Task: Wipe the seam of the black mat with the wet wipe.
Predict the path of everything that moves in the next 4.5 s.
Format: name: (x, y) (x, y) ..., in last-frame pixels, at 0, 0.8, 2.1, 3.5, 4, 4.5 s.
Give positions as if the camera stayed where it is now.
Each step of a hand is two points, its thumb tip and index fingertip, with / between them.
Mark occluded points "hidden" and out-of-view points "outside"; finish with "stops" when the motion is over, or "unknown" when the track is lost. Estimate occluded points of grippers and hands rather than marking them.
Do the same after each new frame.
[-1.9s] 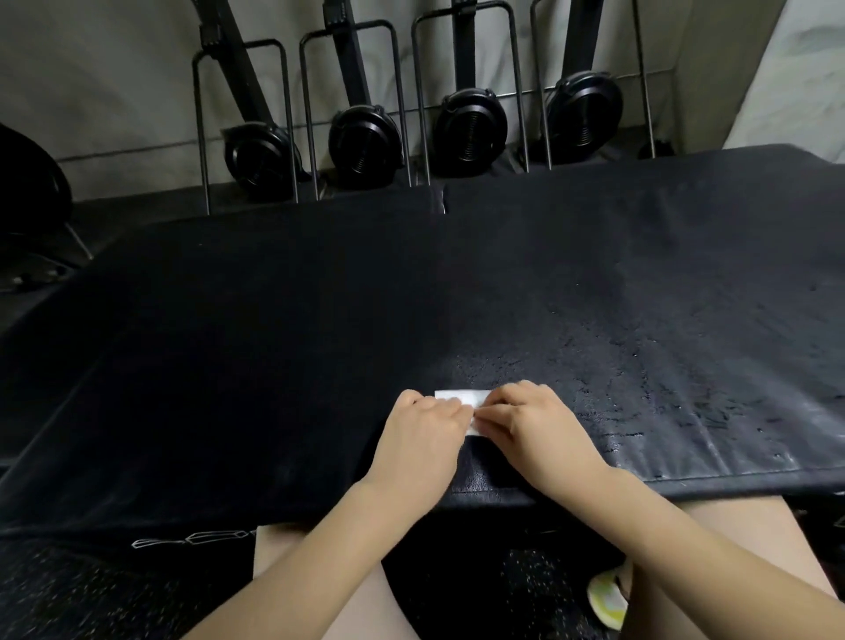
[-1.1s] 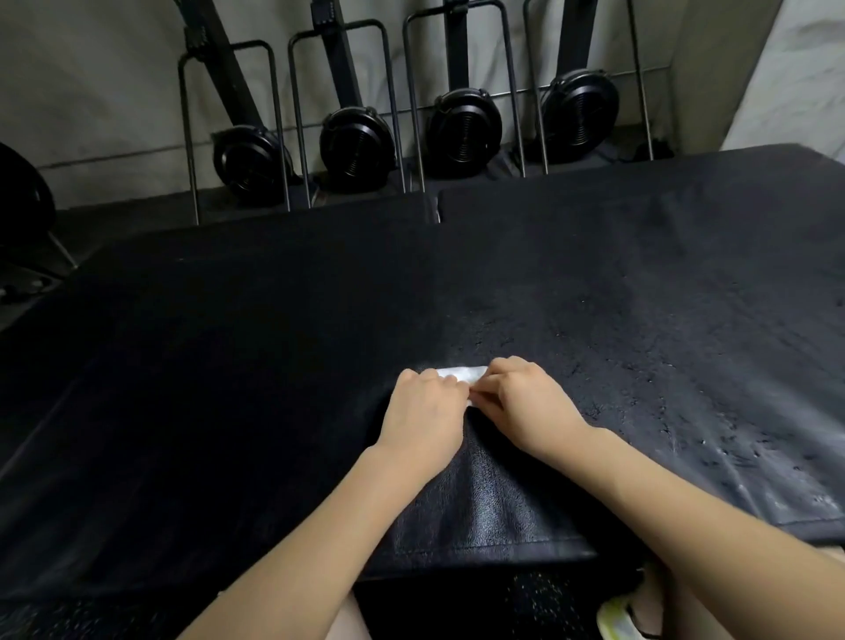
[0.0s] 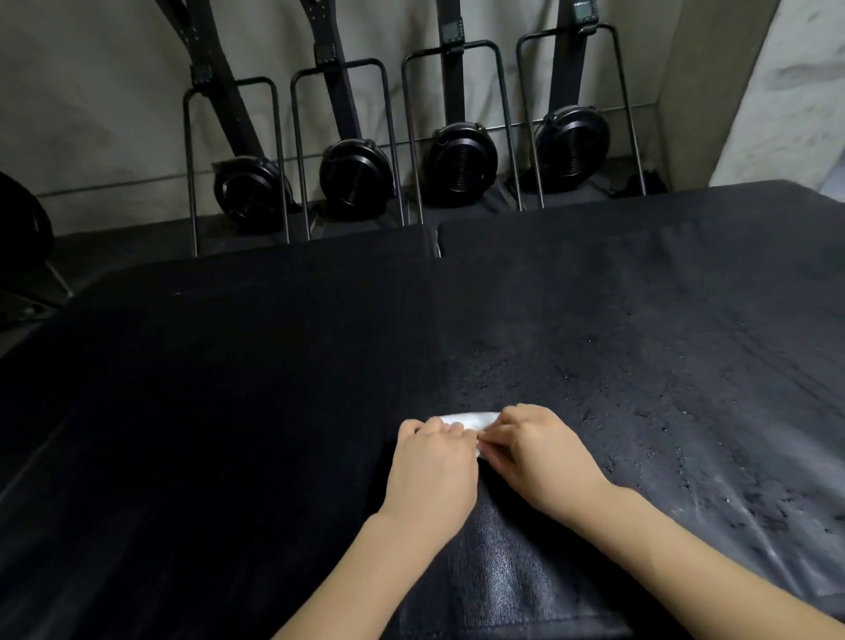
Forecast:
folded white wet wipe: (471, 428) (457, 328) (448, 298) (444, 270) (440, 269) (437, 255)
left hand: (468, 466)/(468, 471) (446, 314)/(445, 322) (439, 317)/(444, 324) (429, 287)/(449, 278) (429, 283)/(442, 279) (427, 263)/(440, 258)
right hand: (482, 441)/(484, 450) (457, 326)/(460, 326) (457, 299)/(441, 312) (453, 290)/(439, 292) (449, 277)/(436, 297) (438, 258)/(439, 270)

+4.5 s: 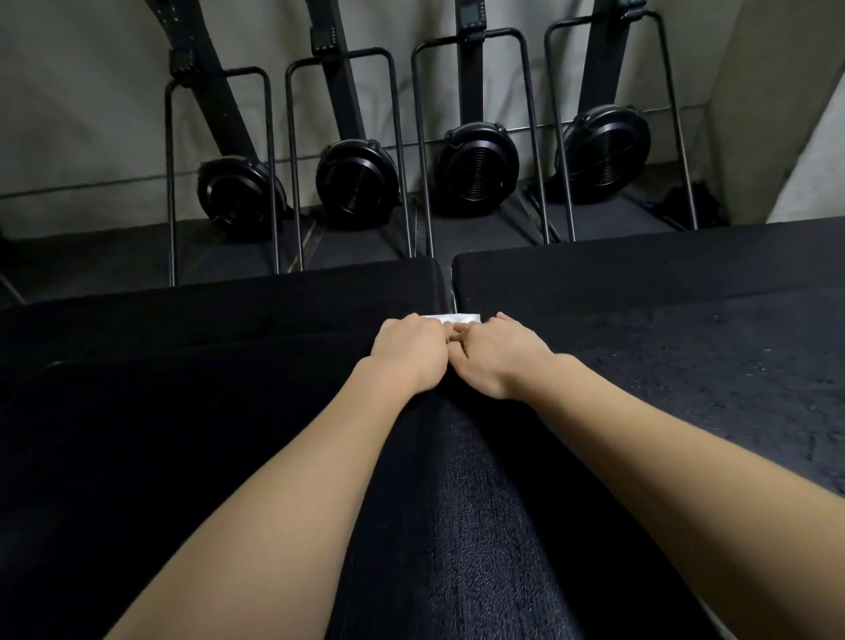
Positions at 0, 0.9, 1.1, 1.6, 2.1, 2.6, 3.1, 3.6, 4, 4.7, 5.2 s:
folded white wet wipe: (453, 323) (489, 444) (508, 538) outside outside hidden hidden hidden hidden hidden hidden
left hand: (436, 336)/(457, 325) (454, 483)/(490, 469) (467, 597)/(503, 587) outside outside unknown
right hand: (455, 333)/(455, 345) (514, 488)/(480, 475) (550, 623)/(492, 578) outside outside unknown

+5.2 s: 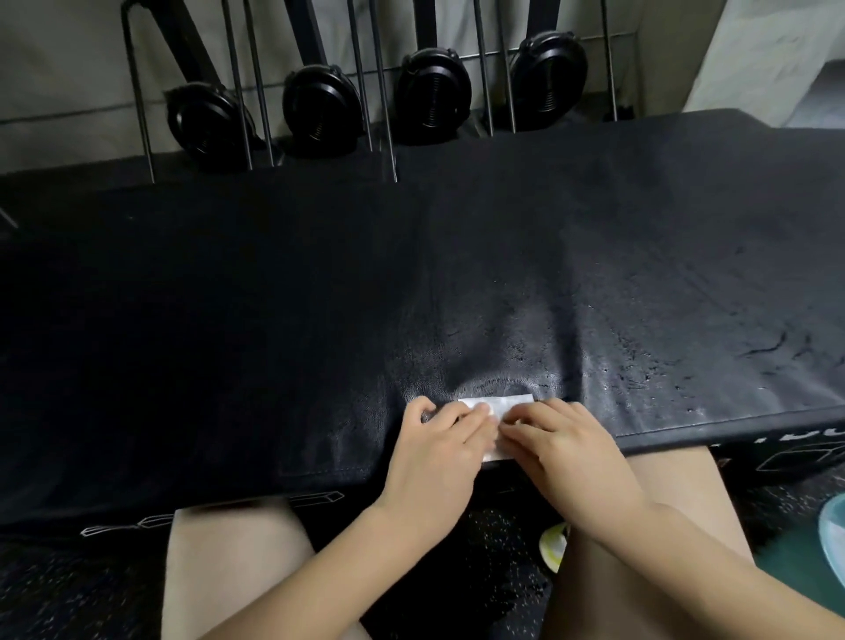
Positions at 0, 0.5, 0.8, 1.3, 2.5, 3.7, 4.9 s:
folded white wet wipe: (496, 418) (486, 419) (478, 364) (471, 348) (460, 311) (440, 233) (439, 209)
left hand: (477, 439)/(492, 419) (485, 441)/(490, 425) (468, 388)/(473, 372) (460, 377)/(468, 358) (457, 311)/(452, 324) (437, 231)/(443, 236) (437, 222)/(442, 212)
right hand: (502, 439)/(503, 435) (497, 436)/(492, 432) (485, 375)/(481, 374) (477, 365)/(476, 364) (465, 321)/(468, 323) (447, 240)/(446, 238) (456, 224)/(440, 221)

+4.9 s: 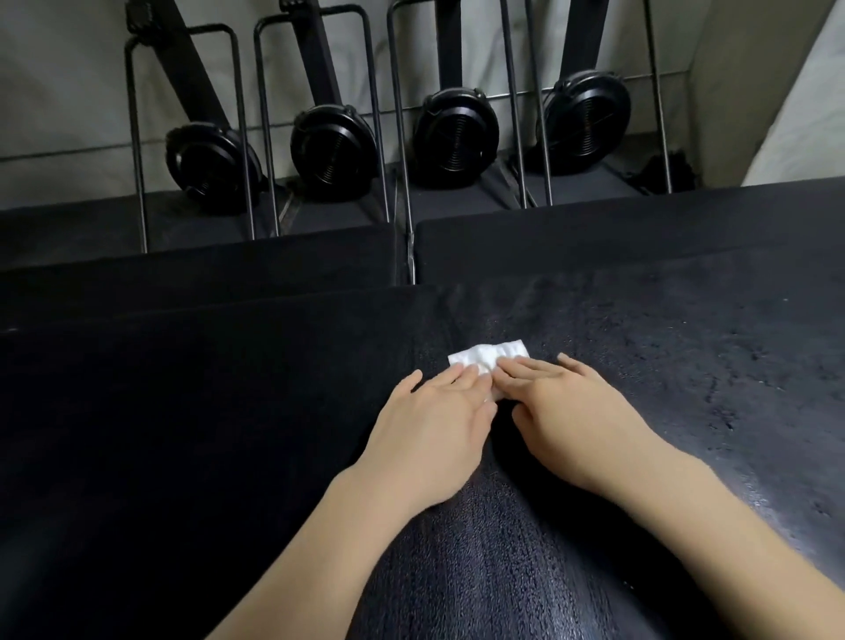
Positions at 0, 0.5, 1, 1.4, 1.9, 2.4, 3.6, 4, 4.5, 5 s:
folded white wet wipe: (488, 363) (472, 327) (451, 281) (509, 336) (509, 276) (545, 353) (571, 384) (655, 579) (624, 510) outside
left hand: (488, 399)/(493, 367) (467, 352)/(468, 344) (440, 296)/(442, 312) (505, 344)/(489, 370) (495, 292)/(497, 292) (542, 371)/(528, 385) (565, 413)/(552, 417) outside/(625, 624) (627, 564)/(598, 542) outside
right hand: (521, 397)/(488, 377) (496, 354)/(476, 349) (459, 298)/(454, 298) (531, 353)/(524, 365) (516, 288)/(509, 297) (574, 381)/(543, 370) (594, 419)/(564, 404) outside/(635, 584) (653, 572)/(605, 513) outside

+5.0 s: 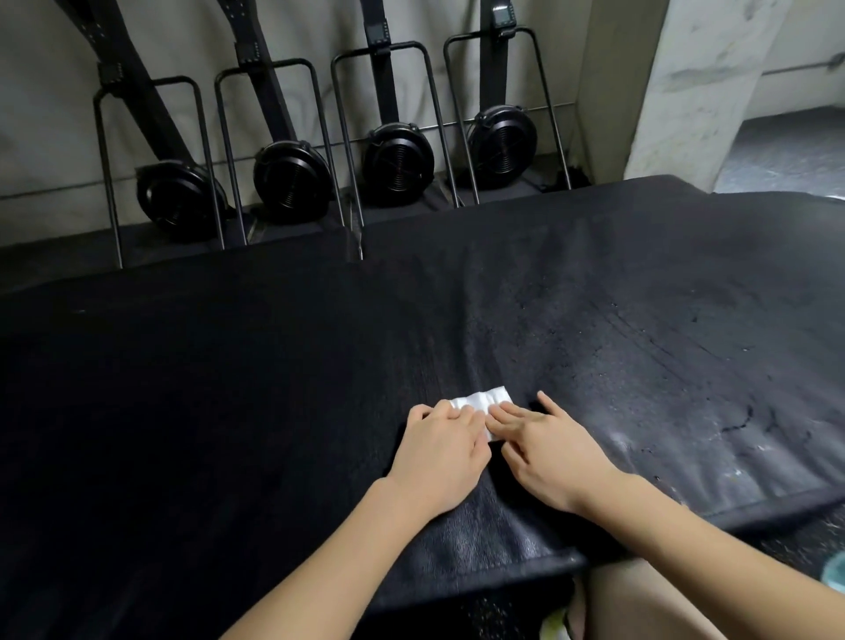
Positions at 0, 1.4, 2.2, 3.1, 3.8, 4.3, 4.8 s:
folded white wet wipe: (482, 408) (508, 456) (525, 497) (518, 515) (324, 386) (293, 547) (360, 547)
left hand: (477, 432)/(469, 438) (503, 494)/(502, 474) (524, 533)/(523, 518) (447, 567)/(489, 489) (191, 466)/(289, 364) (188, 631)/(258, 534) (368, 580)/(375, 554)
right hand: (508, 436)/(480, 411) (536, 501)/(502, 460) (564, 559)/(525, 509) (565, 532)/(529, 499) (385, 411)/(339, 369) (323, 593)/(291, 542) (365, 576)/(365, 554)

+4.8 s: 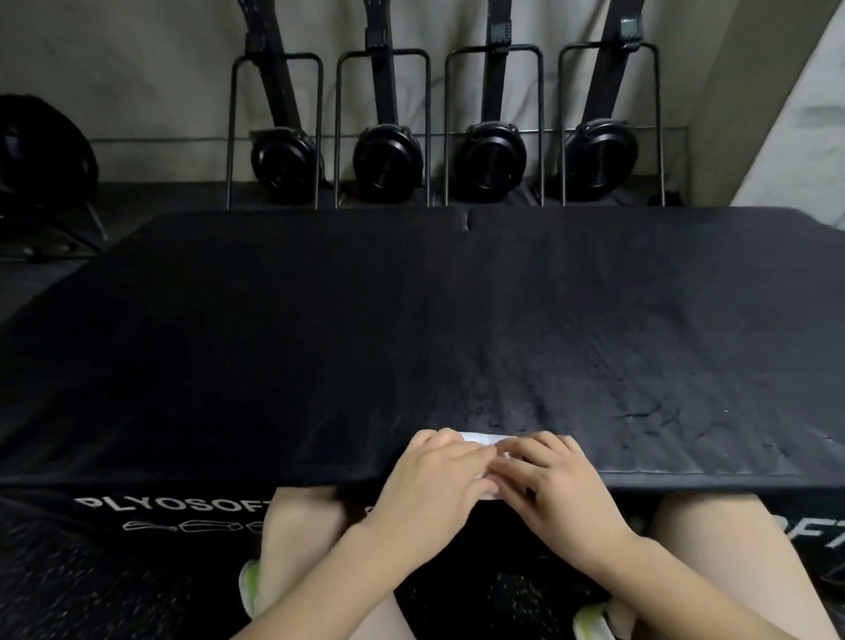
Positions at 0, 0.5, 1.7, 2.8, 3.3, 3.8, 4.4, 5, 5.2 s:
folded white wet wipe: (488, 455) (484, 421) (329, 468) (474, 375) (473, 344) (473, 335) (474, 295) (464, 279) (467, 284)
left hand: (501, 477)/(501, 463) (485, 433)/(488, 419) (328, 487)/(338, 481) (459, 392)/(472, 390) (462, 348)/(467, 349) (459, 341)/(462, 346) (467, 293)/(470, 295) (457, 271)/(461, 277) (461, 280)/(461, 284)
right hand: (491, 478)/(486, 465) (492, 429)/(486, 422) (365, 499)/(354, 493) (487, 383)/(483, 390) (478, 349)/(472, 351) (476, 341)/(472, 344) (471, 298)/(470, 294) (462, 280)/(478, 291) (456, 285)/(469, 290)

